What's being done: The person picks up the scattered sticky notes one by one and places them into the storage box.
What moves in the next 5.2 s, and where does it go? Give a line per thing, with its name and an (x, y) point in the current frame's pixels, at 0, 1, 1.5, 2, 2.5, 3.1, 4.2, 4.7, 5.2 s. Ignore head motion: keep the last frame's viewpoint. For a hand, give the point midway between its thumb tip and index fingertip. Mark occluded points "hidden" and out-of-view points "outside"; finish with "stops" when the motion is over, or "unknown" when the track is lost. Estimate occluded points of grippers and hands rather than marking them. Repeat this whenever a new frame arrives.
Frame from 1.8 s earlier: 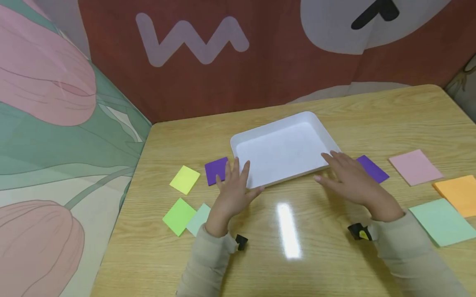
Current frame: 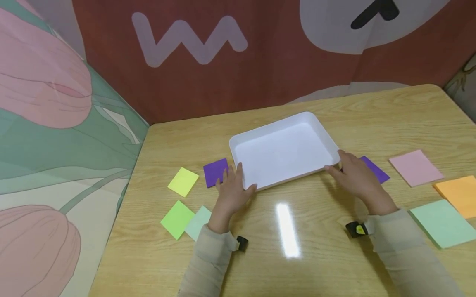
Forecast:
white rectangular plastic tray: (283, 151) (284, 151) (285, 152) (287, 155) (286, 157) (287, 159) (288, 166) (289, 170) (289, 172)
right hand: (335, 157) (333, 153) (335, 160) (338, 167) (337, 166) (338, 166) (338, 175) (340, 183) (341, 187)

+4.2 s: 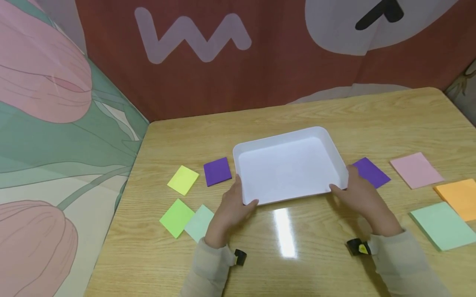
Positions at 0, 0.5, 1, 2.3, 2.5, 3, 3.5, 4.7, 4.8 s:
white rectangular plastic tray: (289, 166) (290, 170) (290, 172) (290, 178) (290, 180) (288, 185) (287, 188) stops
left hand: (248, 187) (248, 190) (247, 192) (245, 196) (244, 198) (242, 203) (237, 206) (212, 221) (212, 220)
right hand: (340, 176) (341, 184) (342, 188) (353, 191) (353, 194) (351, 197) (347, 198) stops

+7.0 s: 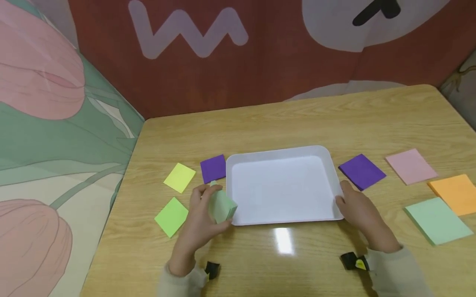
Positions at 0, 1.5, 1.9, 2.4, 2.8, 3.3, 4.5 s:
small mint green sticky note pad: (220, 204) (244, 201) (249, 200) (251, 199) (253, 201) (256, 200) (259, 201)
left hand: (229, 205) (251, 204) (256, 203) (257, 203) (260, 204) (263, 204) (267, 204)

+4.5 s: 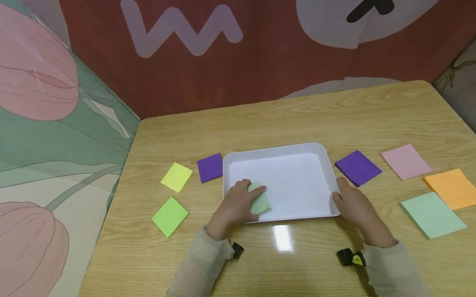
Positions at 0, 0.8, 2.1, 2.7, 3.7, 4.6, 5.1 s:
lime green sticky note pad: (170, 216) (170, 216) (170, 216) (170, 216) (177, 211) (181, 213) (184, 212)
left hand: (264, 202) (263, 200) (219, 189) (204, 196) (182, 208) (185, 210) (190, 209)

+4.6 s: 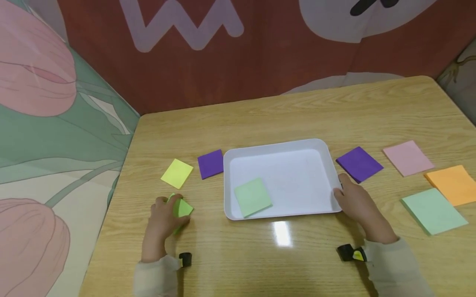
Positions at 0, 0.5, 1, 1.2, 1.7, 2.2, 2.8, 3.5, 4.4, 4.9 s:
lime green sticky note pad: (181, 210) (185, 209) (187, 210) (187, 210) (194, 207) (203, 204) (214, 203) (230, 196) (242, 194) (246, 195)
left hand: (186, 207) (191, 205) (194, 209) (195, 209) (202, 205) (210, 203) (223, 202) (240, 199) (253, 197) (256, 199)

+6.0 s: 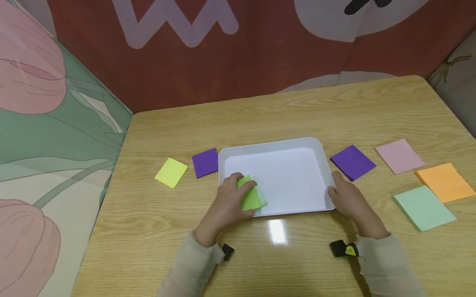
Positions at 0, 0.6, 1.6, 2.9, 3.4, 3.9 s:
left hand: (257, 199) (260, 199) (258, 195) (210, 166) (211, 166) (215, 163)

